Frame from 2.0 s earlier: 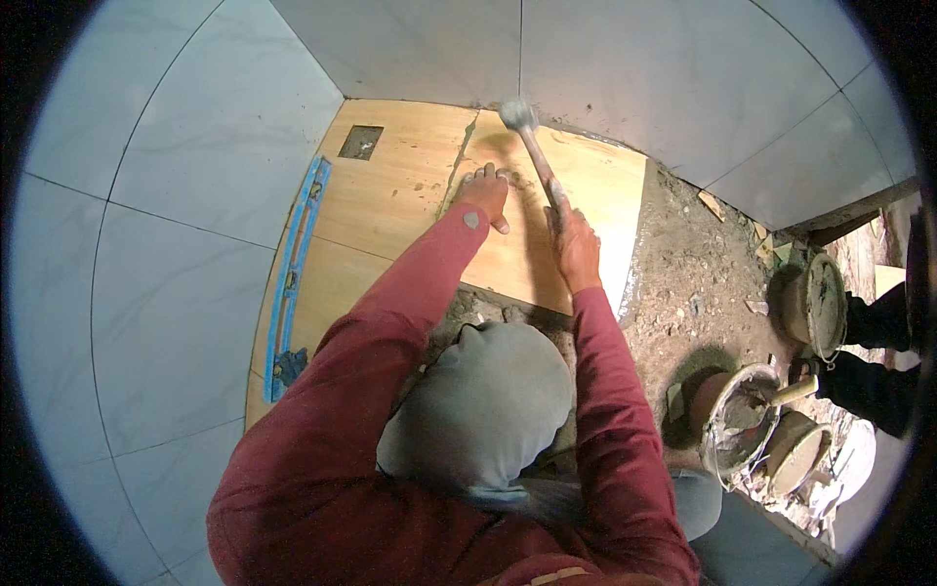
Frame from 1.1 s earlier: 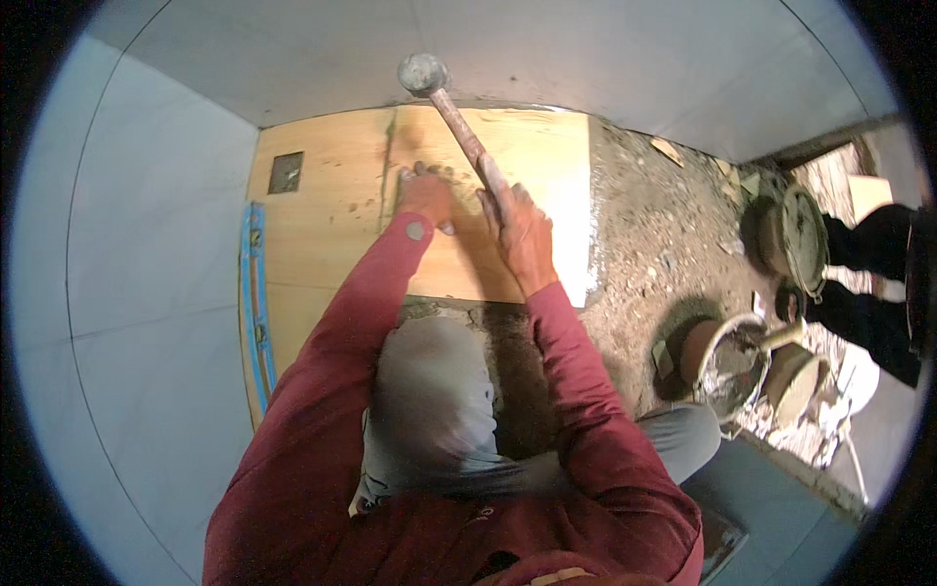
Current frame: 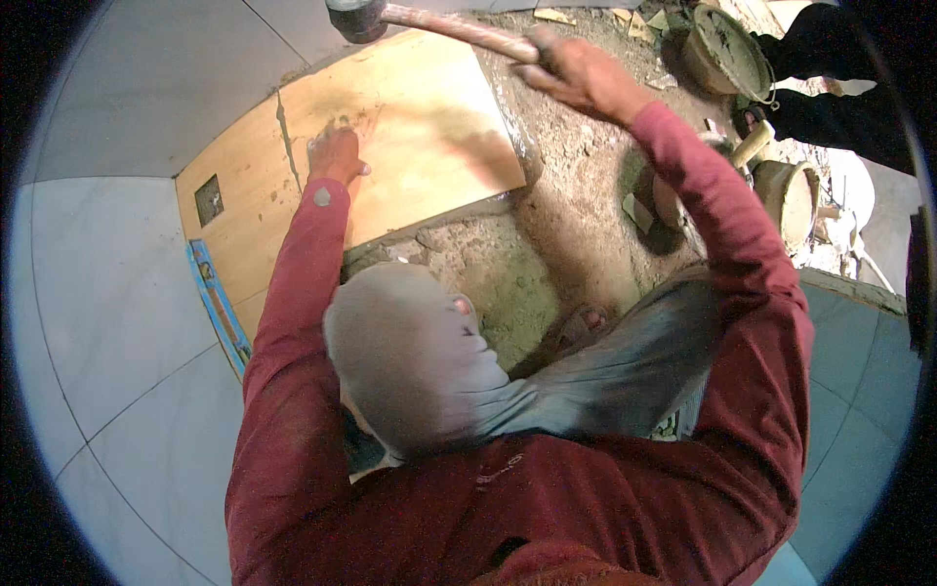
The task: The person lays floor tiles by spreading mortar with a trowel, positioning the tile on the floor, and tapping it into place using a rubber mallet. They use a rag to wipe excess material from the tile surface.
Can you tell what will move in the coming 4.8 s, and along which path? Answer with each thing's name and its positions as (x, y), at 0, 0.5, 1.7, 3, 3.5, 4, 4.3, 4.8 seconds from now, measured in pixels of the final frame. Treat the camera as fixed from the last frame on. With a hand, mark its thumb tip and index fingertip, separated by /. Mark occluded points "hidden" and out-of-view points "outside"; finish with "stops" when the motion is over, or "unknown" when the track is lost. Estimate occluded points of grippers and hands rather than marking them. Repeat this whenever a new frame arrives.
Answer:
rubber mallet with wooden handle: (425, 21) (479, 128) (482, 68) (337, 48) (305, 80) (318, 83) (348, 129) (338, 198)
left hand: (365, 174)/(345, 139) (385, 204)/(367, 140) (380, 208)/(359, 144) (376, 171)/(331, 158) (372, 178)/(331, 167) (386, 192)/(351, 179) (433, 223)/(397, 203) (432, 224)/(411, 204)
right hand: (517, 72)/(528, 50) (547, 190)/(559, 175) (531, 130)/(544, 117) (405, 85)/(419, 72) (359, 111)/(381, 104) (381, 139)/(400, 130) (426, 164)/(448, 160) (409, 210)/(426, 193)

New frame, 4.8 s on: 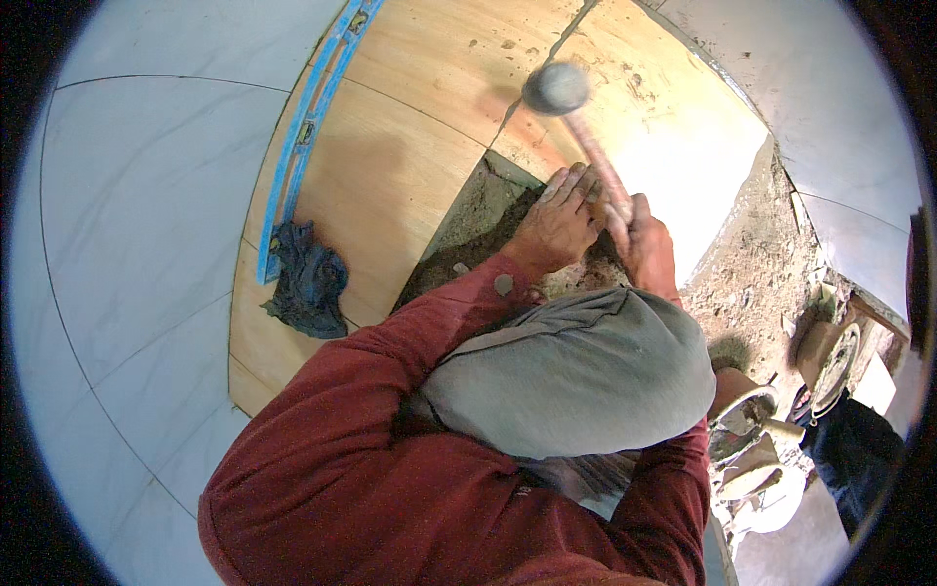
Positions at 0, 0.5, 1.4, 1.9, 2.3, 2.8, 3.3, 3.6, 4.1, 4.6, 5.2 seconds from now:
rubber mallet with wooden handle: (580, 129) (754, 137) (778, 154) (683, 385) (642, 402) stops
mortar trowel with wooden handle: (766, 425) (766, 425) (766, 425) (766, 425) (766, 425) (736, 440) (738, 460) (725, 439) (745, 459) (755, 124) (701, 60)
left hand: (595, 227)/(600, 194) (641, 167)/(647, 135) (629, 153)/(641, 110) (612, 131)/(610, 84) (572, 99)/(565, 55) unknown
right hand: (608, 208)/(629, 210) (701, 204)/(710, 209) (746, 209)/(743, 221) (636, 417)/(638, 410) (769, 426)/(783, 406) (744, 464)/(745, 463) (707, 490)/(716, 493) (686, 459)/(691, 462) (716, 510)/(718, 505) (737, 187)/(746, 189) (718, 94)/(723, 91)

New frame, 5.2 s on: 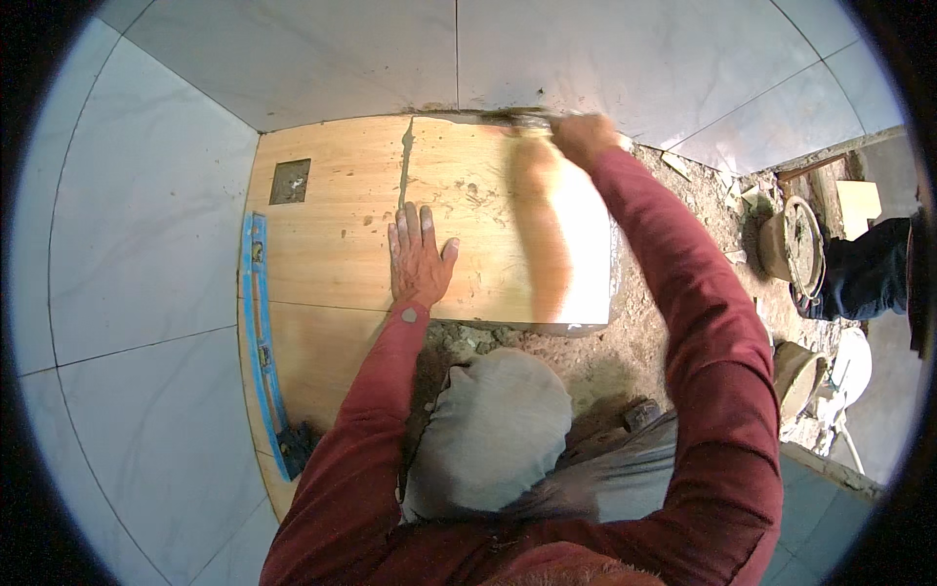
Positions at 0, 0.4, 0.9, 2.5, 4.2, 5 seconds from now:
mortar trowel with wooden handle: (524, 120) (706, 168) (446, 150) (656, 148) (632, 137) (691, 228)
right hand: (555, 137)/(558, 130) (708, 207)/(716, 187) (448, 156)/(448, 172) (668, 162)/(665, 168) (655, 171)/(658, 174) (705, 274)/(705, 266)

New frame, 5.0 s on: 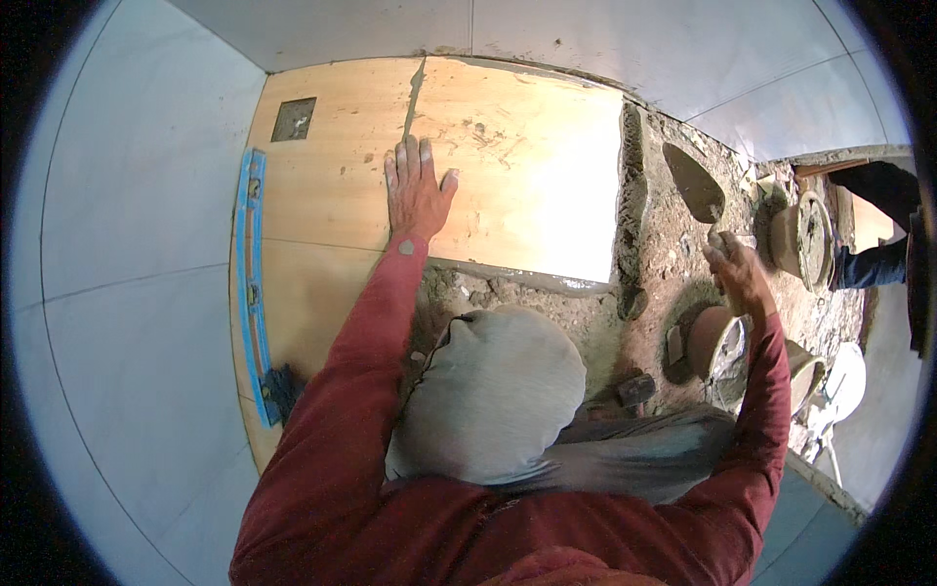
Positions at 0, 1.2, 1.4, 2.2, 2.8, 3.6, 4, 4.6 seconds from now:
mortar trowel with wooden handle: (700, 195) (657, 142) (525, 84) (420, 108) (399, 265) (664, 188) (563, 80) (676, 114)
left hand: (455, 173)/(425, 142) (495, 175)/(477, 140) (496, 174)/(477, 141) (501, 174)/(481, 142) (518, 360)/(529, 334) (511, 154)/(502, 120) stops
right hand: (712, 244)/(711, 238) (658, 186)/(656, 187) (560, 139)/(565, 115) (452, 118)/(462, 119) (444, 271)/(453, 271) (676, 257)/(682, 229) (592, 128)/(593, 115) (702, 142)/(702, 137)

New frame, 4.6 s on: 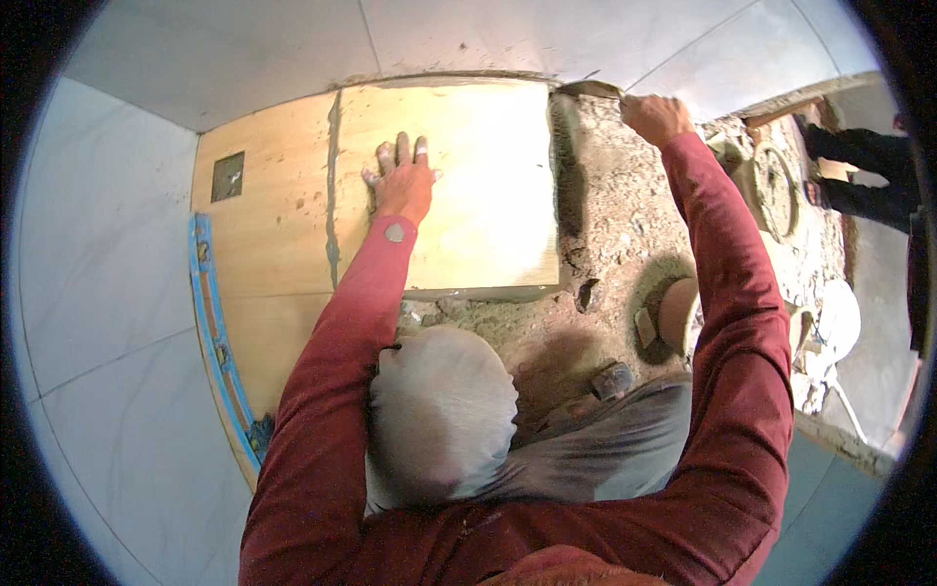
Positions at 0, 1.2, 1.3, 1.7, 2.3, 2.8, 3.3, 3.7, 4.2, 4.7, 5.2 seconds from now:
mortar trowel with wooden handle: (597, 89) hidden hidden (732, 344) stops
blue rag: (262, 434) (291, 462) (289, 461) (230, 291) (290, 143) (316, 234) (232, 283) (375, 196) (364, 163) (360, 123) (495, 88)
left hand: (435, 174)/(419, 141) (322, 460)/(296, 451) (316, 454)/(292, 448) (227, 301)/(201, 294) (348, 115)/(331, 91) (340, 269)/(332, 243) (199, 283)/(188, 273) (346, 199)/(325, 186) (377, 260)/(374, 227) (381, 239)/(370, 200) (395, 237)/(369, 188)
right hand: (630, 111)/(630, 106) (647, 264)/(641, 240) (642, 271)/(636, 247) (689, 314)/(681, 286) (673, 345)/(672, 325) (677, 349)/(673, 324) (683, 355)/(683, 329) (592, 306)/(582, 275) (380, 182)/(361, 155) (323, 153)/(317, 132) (517, 95)/(516, 83)

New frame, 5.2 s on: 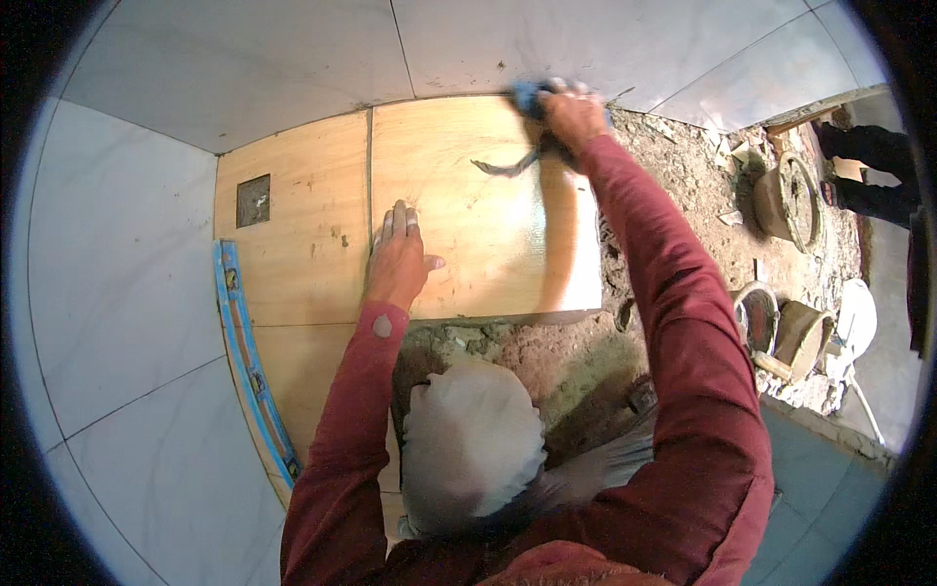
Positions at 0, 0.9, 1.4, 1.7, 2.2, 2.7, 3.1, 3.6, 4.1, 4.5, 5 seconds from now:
blue rag: (545, 108) (482, 160) (618, 116) (625, 113) (468, 226) (413, 206) (294, 218) (312, 188) (347, 285) (332, 478) (331, 500)
left hand: (442, 259)/(413, 208) (434, 224)/(432, 172) (441, 221)/(421, 162) (413, 178)/(410, 153) (400, 171)/(403, 163) (442, 204)/(436, 170) (301, 202)/(290, 194) (395, 132)/(361, 111) (396, 308)/(368, 276) (354, 473)/(329, 469) (433, 206)/(397, 182)
right hand: (562, 113)/(560, 101) (420, 154)/(420, 127) (624, 106)/(625, 105) (622, 87)/(601, 73) (463, 258)/(446, 230) (498, 127)/(466, 113) (453, 211)/(456, 173) (455, 212)/(456, 174) (453, 210)/(454, 173) (514, 240)/(504, 210) (683, 388)/(676, 374)

